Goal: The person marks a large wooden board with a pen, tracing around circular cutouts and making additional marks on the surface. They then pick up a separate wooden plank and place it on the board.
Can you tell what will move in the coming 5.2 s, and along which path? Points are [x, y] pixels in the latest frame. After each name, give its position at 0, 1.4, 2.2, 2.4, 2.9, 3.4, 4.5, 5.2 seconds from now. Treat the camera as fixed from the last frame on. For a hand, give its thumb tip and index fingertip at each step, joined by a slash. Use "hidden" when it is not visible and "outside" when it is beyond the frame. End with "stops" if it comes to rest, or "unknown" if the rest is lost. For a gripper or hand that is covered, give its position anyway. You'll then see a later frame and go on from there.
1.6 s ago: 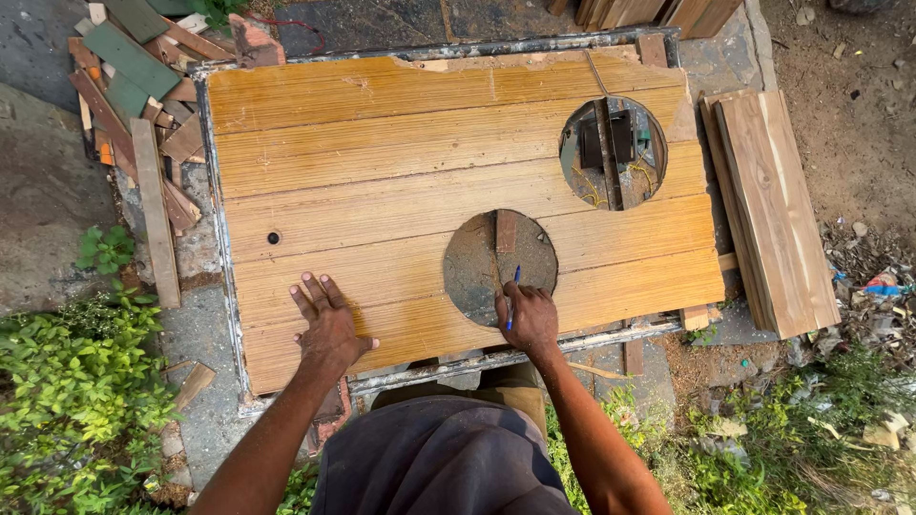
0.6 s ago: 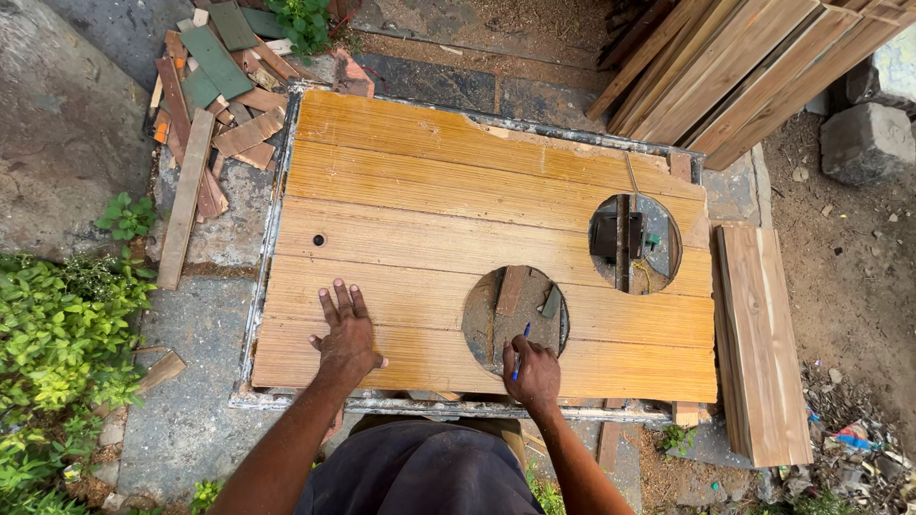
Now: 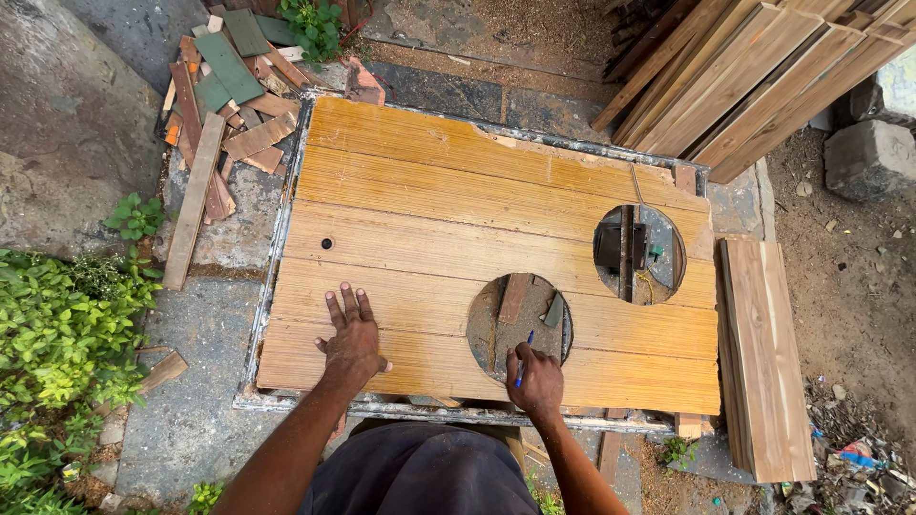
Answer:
blue and white pen: [524, 359] [525, 356] [523, 357] [523, 357] [523, 357] [531, 346] [534, 463] [509, 340]
right hand: [512, 353]/[517, 358] [512, 350]/[518, 356] [510, 348]/[517, 355] [510, 349]/[517, 356] [511, 351]/[516, 355] [516, 328]/[511, 338] [487, 469]/[516, 418] [495, 332]/[502, 336]

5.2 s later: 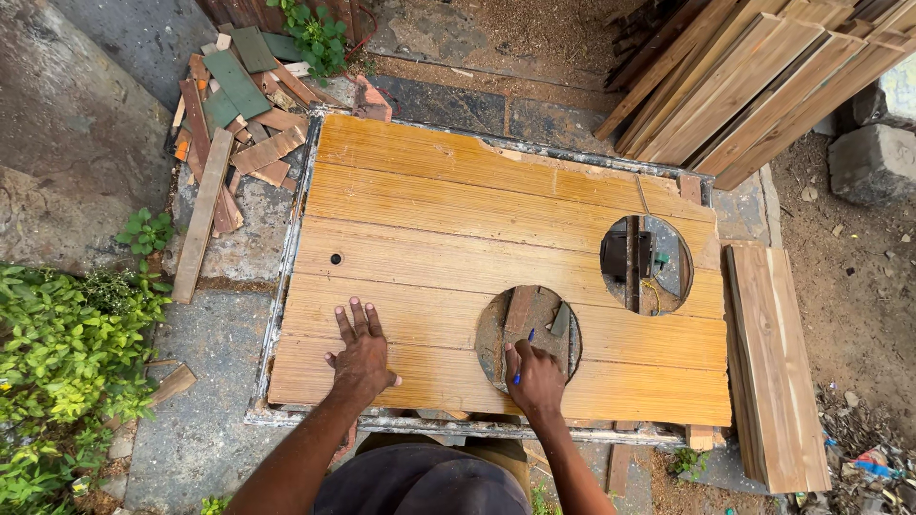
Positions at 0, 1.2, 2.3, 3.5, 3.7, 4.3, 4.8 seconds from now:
blue and white pen: [524, 358] [522, 369] [523, 382] [530, 384] stops
right hand: [510, 350]/[517, 353] [512, 355]/[516, 369] [518, 357]/[525, 346] [525, 368]/[525, 360] stops

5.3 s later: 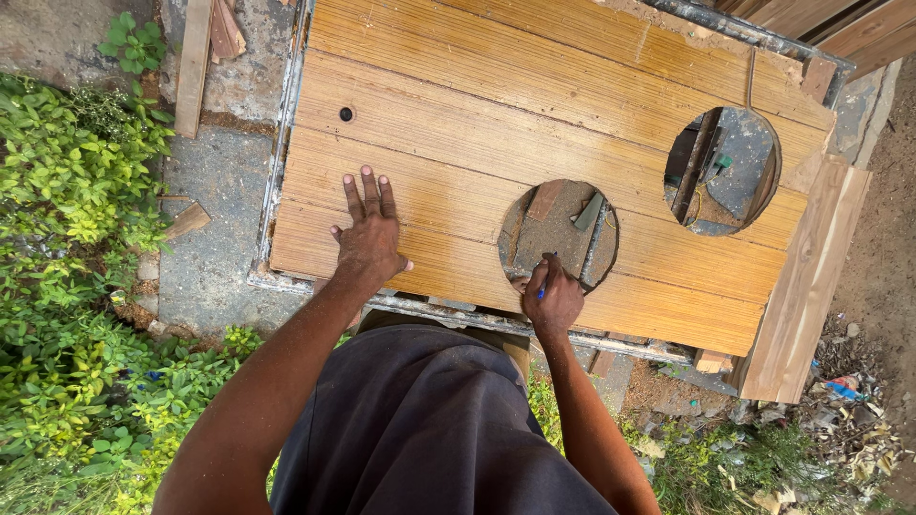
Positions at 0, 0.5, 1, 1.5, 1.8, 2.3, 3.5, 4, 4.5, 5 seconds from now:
blue and white pen: [544, 285] [544, 286] [543, 286] [542, 287] [542, 290] [535, 289] [575, 491] outside [668, 466] [793, 392]
left hand: [411, 268]/[381, 178] [411, 268]/[382, 178] [412, 268]/[382, 177] [410, 268]/[381, 177] [410, 270]/[382, 179] [406, 277]/[368, 189] [579, 347]/[603, 308] [626, 329]/[655, 266] [627, 335]/[653, 261] [662, 329]/[659, 263]
right hand: [544, 264]/[543, 255] [544, 264]/[544, 255] [542, 267]/[542, 257] [541, 268]/[541, 259] [541, 269]/[541, 259] [540, 264]/[542, 255] [580, 470]/[572, 469] [538, 504]/[528, 500] [676, 443]/[654, 432] [802, 375]/[773, 362]

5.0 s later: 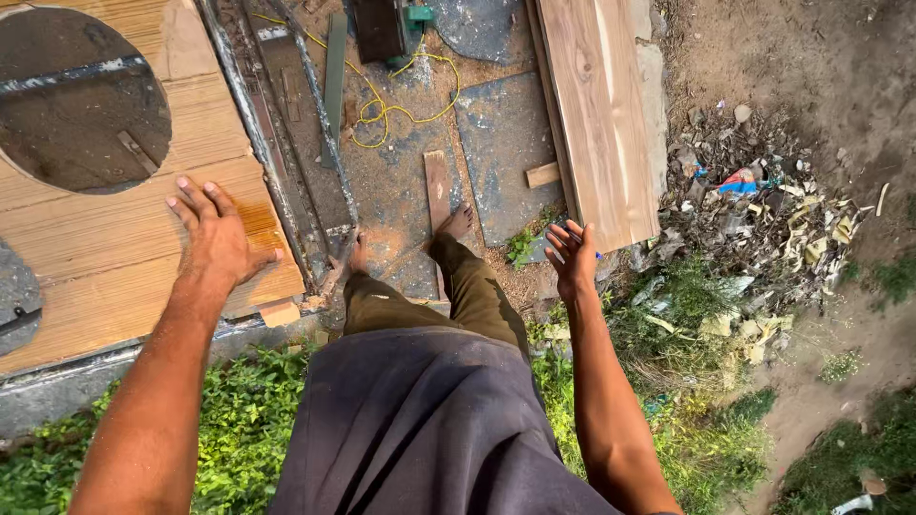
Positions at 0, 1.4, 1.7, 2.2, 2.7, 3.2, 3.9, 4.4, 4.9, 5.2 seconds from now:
blue and white pen: [594, 256] [578, 222] [605, 201] [741, 40] outside outside outside outside outside outside
left hand: [282, 260]/[205, 184] [297, 224]/[231, 161] [320, 201]/[256, 130] [442, 98]/[401, 109] outside outside outside outside outside outside
right hand: [590, 231]/[566, 226] [571, 195]/[556, 204] [593, 171]/[582, 179] [732, 15]/[706, 60] outside outside outside outside outside outside

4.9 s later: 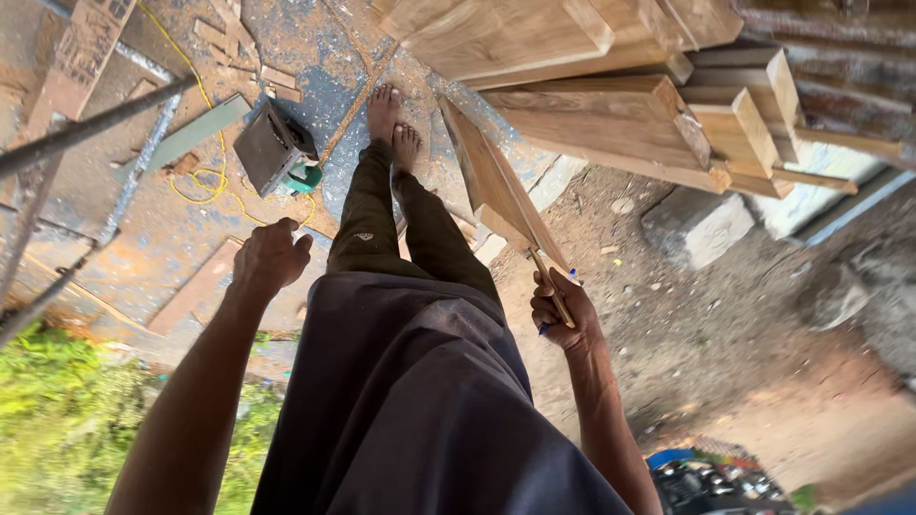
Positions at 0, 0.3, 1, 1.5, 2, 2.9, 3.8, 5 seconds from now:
blue and white pen: [558, 300] [575, 256] [327, 212] [49, 207] outside [49, 136] [114, 195] [14, 268]
joined wooden plank with protruding strip: [494, 186] [478, 149] [363, 195] [240, 189] [182, 213] outside outside outside
left hand: [312, 239]/[295, 225] [338, 303]/[325, 294] [278, 389]/[288, 389] [175, 305]/[188, 299] [162, 327]/[170, 298] outside outside outside
right hand: [557, 270]/[541, 277] [556, 229]/[553, 240] [317, 212]/[330, 234] [81, 227]/[108, 235] outside [72, 184]/[75, 165] [95, 211]/[120, 184] outside/[23, 262]

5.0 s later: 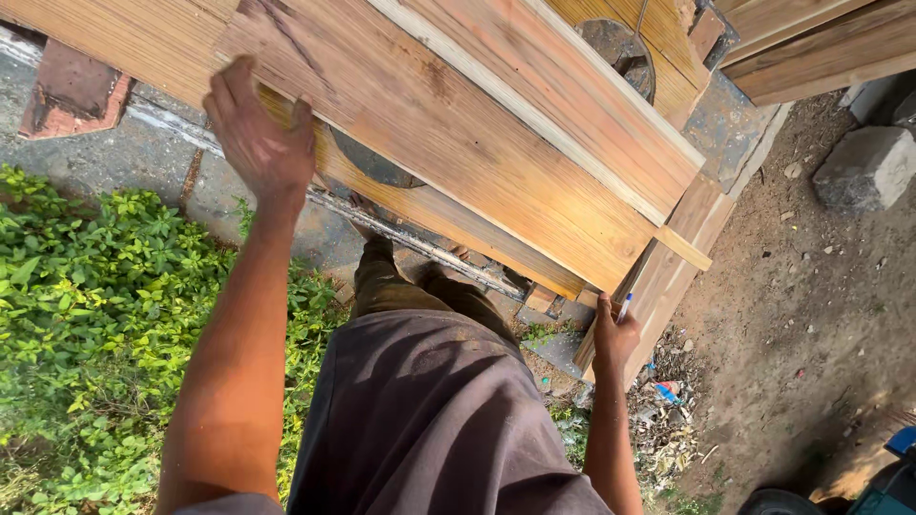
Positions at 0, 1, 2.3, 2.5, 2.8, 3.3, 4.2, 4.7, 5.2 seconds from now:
blue and white pen: [623, 310] [613, 323] [633, 314] [622, 307] [611, 306] [616, 304] [624, 311] [640, 301] [568, 370]
joined wooden plank with protruding strip: [479, 114] [451, 92] [473, 116] [473, 130] [474, 120] [462, 116] [470, 127] [471, 134] [415, 133]
left hand: [305, 109]/[257, 76] [281, 159]/[211, 115] [240, 114]/[173, 65] [267, 124]/[206, 80] [288, 83]/[229, 78] outside outside [375, 67]/[354, 18] [306, 126]/[317, 72]
right hand: [607, 297]/[610, 304] [602, 309]/[586, 308] [619, 297]/[614, 296] [608, 287]/[601, 296] [599, 280]/[594, 290] [594, 272]/[600, 279] [608, 280]/[607, 284] [615, 270]/[614, 281] [551, 356]/[553, 363]

